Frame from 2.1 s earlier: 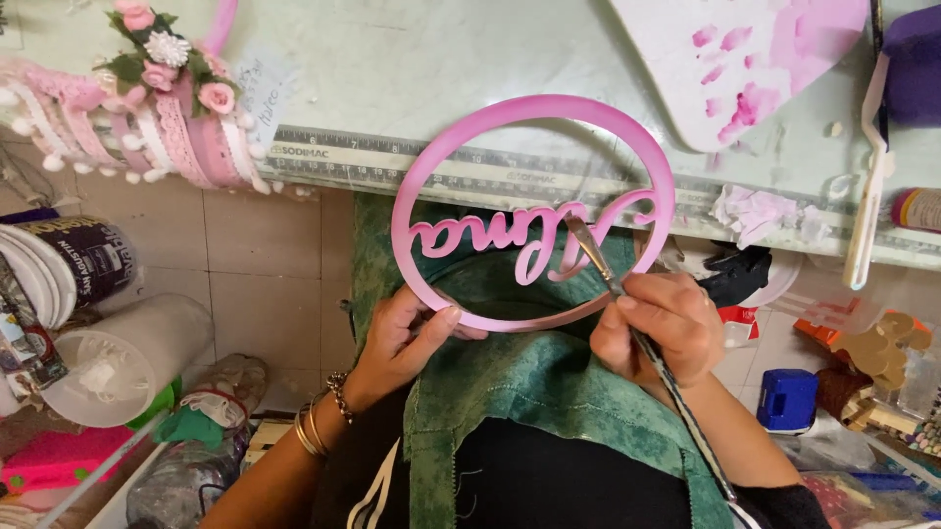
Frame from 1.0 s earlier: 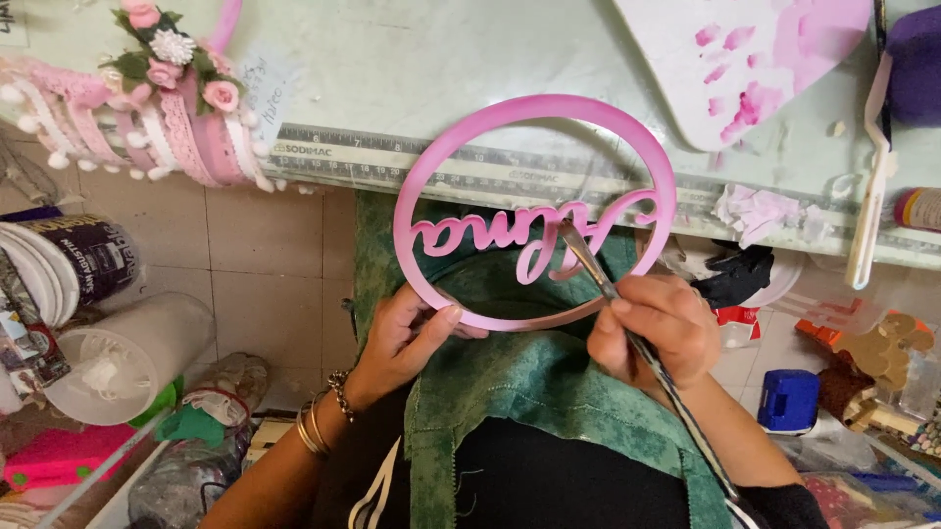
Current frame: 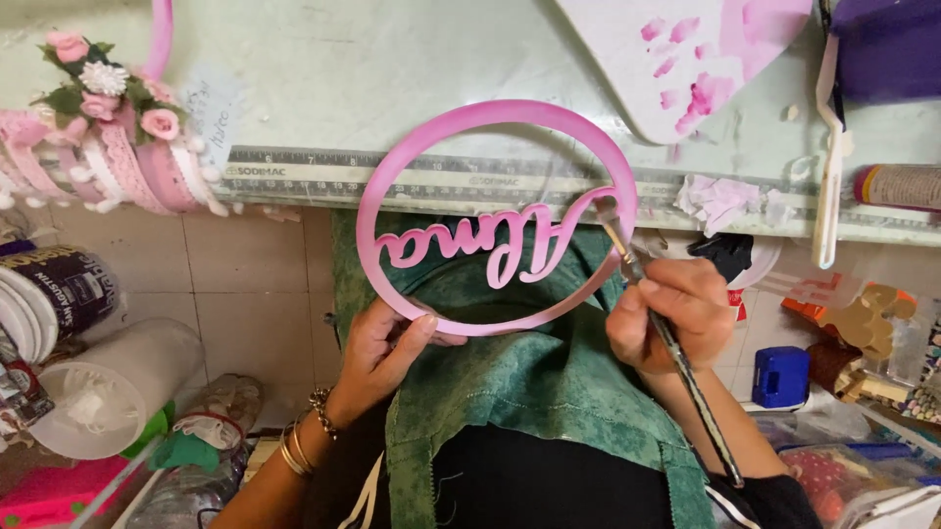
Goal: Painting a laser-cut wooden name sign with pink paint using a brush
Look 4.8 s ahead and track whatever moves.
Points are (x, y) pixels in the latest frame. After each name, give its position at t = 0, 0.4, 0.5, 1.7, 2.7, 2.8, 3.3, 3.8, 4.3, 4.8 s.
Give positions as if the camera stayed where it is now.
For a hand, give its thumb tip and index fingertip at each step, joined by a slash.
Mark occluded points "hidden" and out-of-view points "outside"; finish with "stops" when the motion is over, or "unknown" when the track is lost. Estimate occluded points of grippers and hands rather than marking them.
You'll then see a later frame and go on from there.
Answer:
long flat paintbrush with dark handle: (670, 345) (669, 357) (675, 354) (675, 363) (661, 360) (660, 372) (662, 372) (640, 358) (637, 376) (610, 357)
right hand: (622, 293)/(639, 293) (612, 298)/(625, 301) (623, 302)/(637, 301) (619, 315)/(628, 315) (600, 314)/(607, 314) (594, 321)/(601, 324) (602, 325)/(603, 323) (582, 315)/(590, 311) (569, 329)/(578, 330) (556, 315)/(564, 311)

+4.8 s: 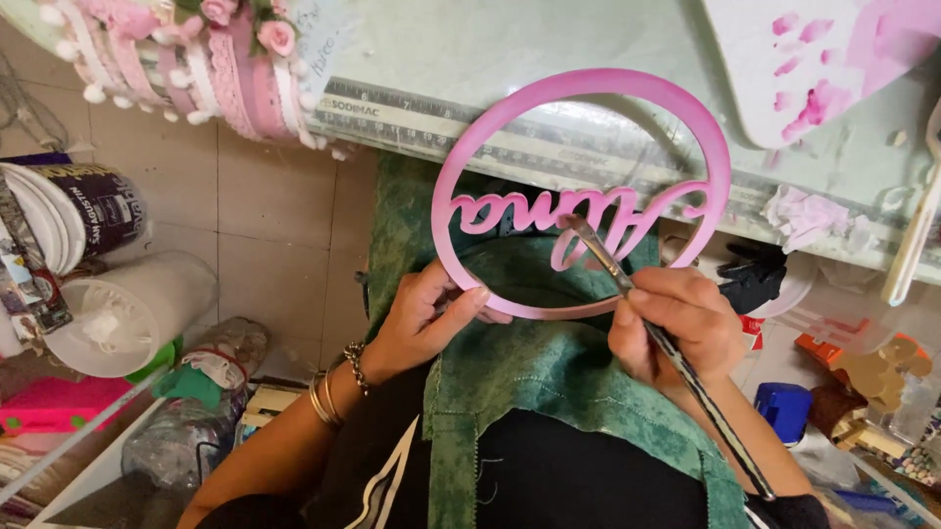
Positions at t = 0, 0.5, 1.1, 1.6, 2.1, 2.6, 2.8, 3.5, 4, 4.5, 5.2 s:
long flat paintbrush with dark handle: (672, 356) (676, 356) (676, 363) (671, 369) (643, 349) (656, 350) (649, 356) (634, 364) (633, 363) (650, 356) (640, 361)
right hand: (621, 306)/(629, 303) (619, 307)/(626, 304) (618, 311)/(625, 307) (600, 315)/(607, 316) (587, 306)/(597, 299) (596, 306)/(601, 298) (577, 306)/(582, 300) (569, 319)/(571, 313) (562, 311)/(569, 306) (575, 306)/(581, 305) (576, 300)/(581, 293)

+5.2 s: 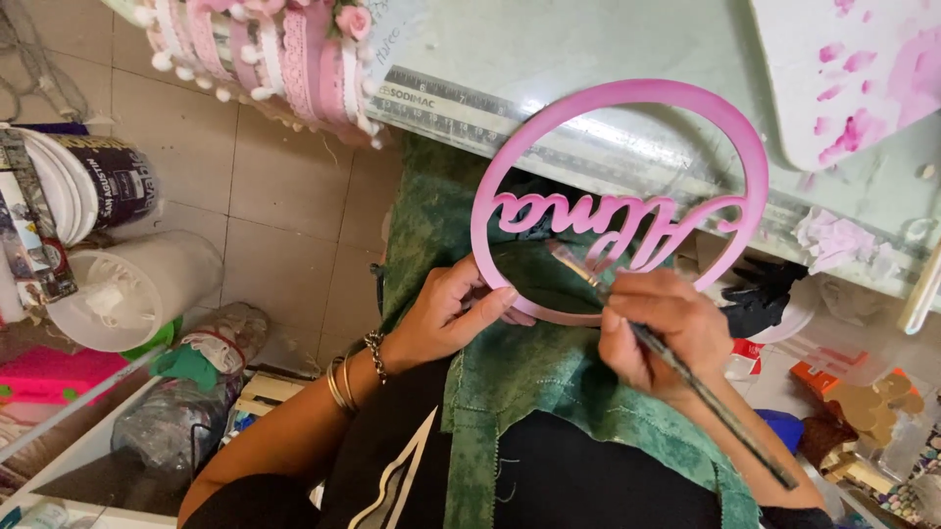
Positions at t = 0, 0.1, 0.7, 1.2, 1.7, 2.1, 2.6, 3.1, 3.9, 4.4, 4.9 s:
long flat paintbrush with dark handle: (673, 364) (668, 360) (607, 360) (603, 363) (628, 365) (597, 348) (596, 355) (597, 363) (789, 414) outside outside
left hand: (507, 297)/(520, 291) (508, 295)/(520, 289) (509, 294)/(521, 292) (509, 295)/(518, 292) (505, 293)/(518, 292) (507, 296)/(514, 297) (508, 297)/(516, 298) (506, 294)/(516, 290) (526, 303)/(539, 297) (534, 303)/(556, 301) (531, 291)/(553, 299)
right hand: (612, 300)/(616, 294) (601, 310)/(604, 302) (557, 325)/(558, 302) (556, 317)/(560, 302) (580, 324)/(587, 304) (555, 315)/(558, 292) (547, 309)/(546, 290) (544, 317)/(543, 299) (740, 395)/(750, 373) outside outside

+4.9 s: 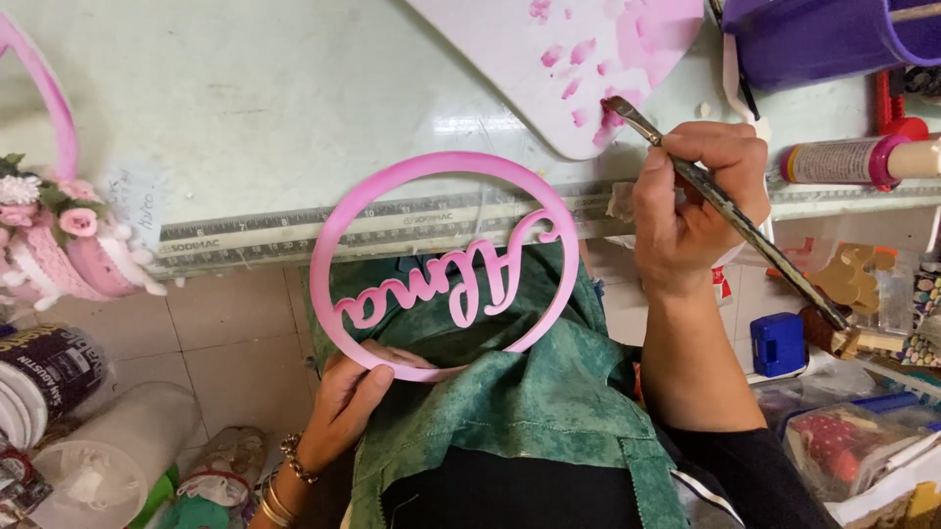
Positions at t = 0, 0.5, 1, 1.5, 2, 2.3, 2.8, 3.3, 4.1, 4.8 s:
long flat paintbrush with dark handle: (728, 213) (747, 308) (634, 354) (629, 340) (626, 345) (626, 351) (626, 348) (638, 352) (796, 228) (779, 88)
left hand: (390, 365)/(419, 361) (409, 369)/(419, 360) (403, 366)/(408, 365) (404, 367)/(406, 365) (403, 367)/(406, 366) (403, 367)/(408, 367) (402, 368)/(406, 364) (403, 369)/(407, 365) (411, 366)/(429, 356) (416, 365)/(425, 357)
right hand: (664, 149)/(672, 148) (695, 256)/(690, 268) (529, 303)/(533, 310) (528, 291)/(530, 304) (524, 292)/(525, 307) (519, 297)/(523, 310) (522, 289)/(525, 302) (538, 287)/(542, 299) (755, 166)/(761, 155) (712, 27)/(721, 18)

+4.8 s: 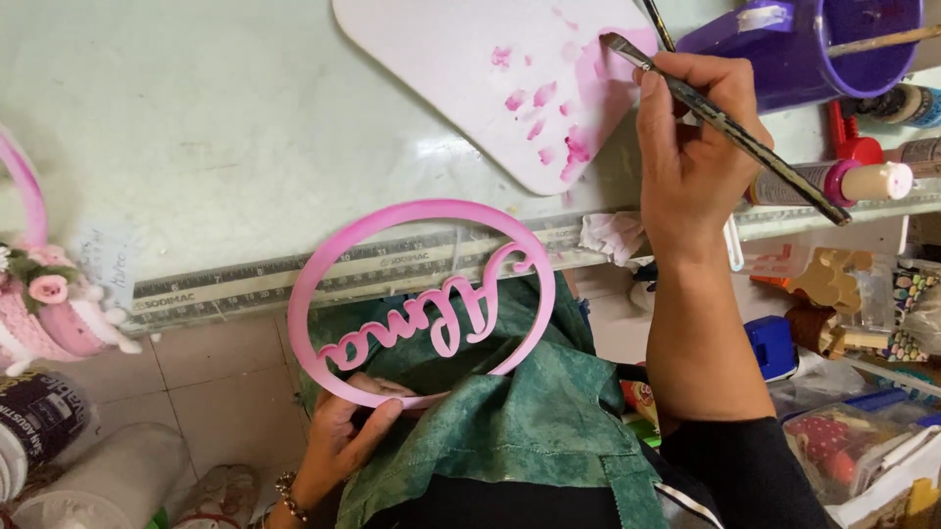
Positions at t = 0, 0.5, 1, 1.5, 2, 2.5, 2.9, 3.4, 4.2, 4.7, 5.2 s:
long flat paintbrush with dark handle: (725, 126) (742, 166) (615, 380) (608, 362) (604, 370) (677, 281) (676, 252) (689, 263) (613, 365) (619, 375) (623, 378)
left hand: (399, 402)/(408, 392) (395, 401)/(404, 388) (383, 401)/(390, 397) (382, 399)/(388, 399) (383, 400)/(389, 400) (390, 409)/(403, 394) (392, 408)/(405, 395) (390, 408)/(402, 391) (380, 403)/(387, 401) stops
right hand: (658, 72)/(666, 63) (706, 156)/(709, 132) (518, 332)/(519, 347) (507, 320)/(509, 333) (501, 323)/(500, 334) (626, 216)/(637, 213) (620, 197)/(626, 186) (637, 192)/(636, 199) (507, 319)/(516, 336) (506, 325)/(507, 337) (517, 325)/(519, 335)

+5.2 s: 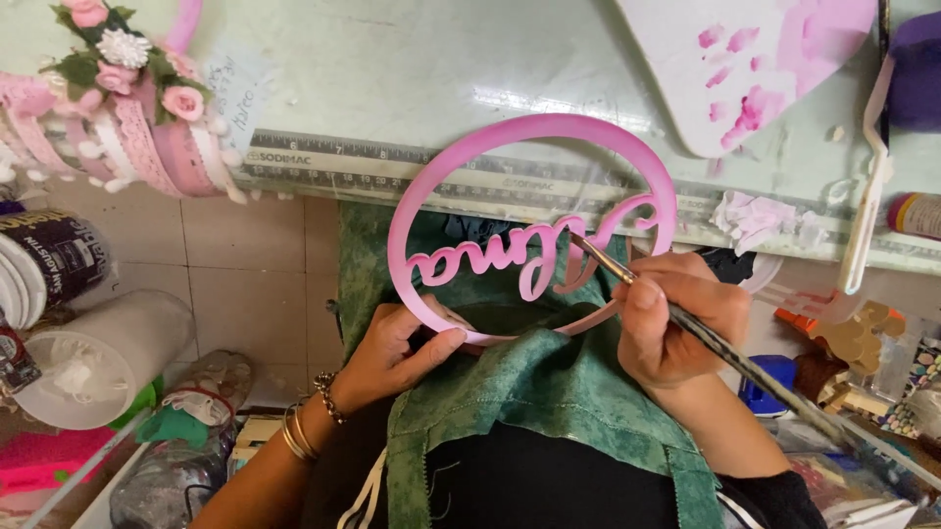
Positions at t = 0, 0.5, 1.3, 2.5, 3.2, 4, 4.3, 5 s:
long flat paintbrush with dark handle: (747, 367) (667, 374) (654, 376) (752, 349) (755, 364) (762, 369) (717, 381) (719, 378)
right hand: (640, 285)/(625, 297) (604, 298)/(615, 300) (596, 302)/(603, 301) (644, 275)/(628, 298) (653, 278)/(643, 294) (714, 320)/(711, 297) (644, 317)/(657, 307) (641, 311)/(643, 301)

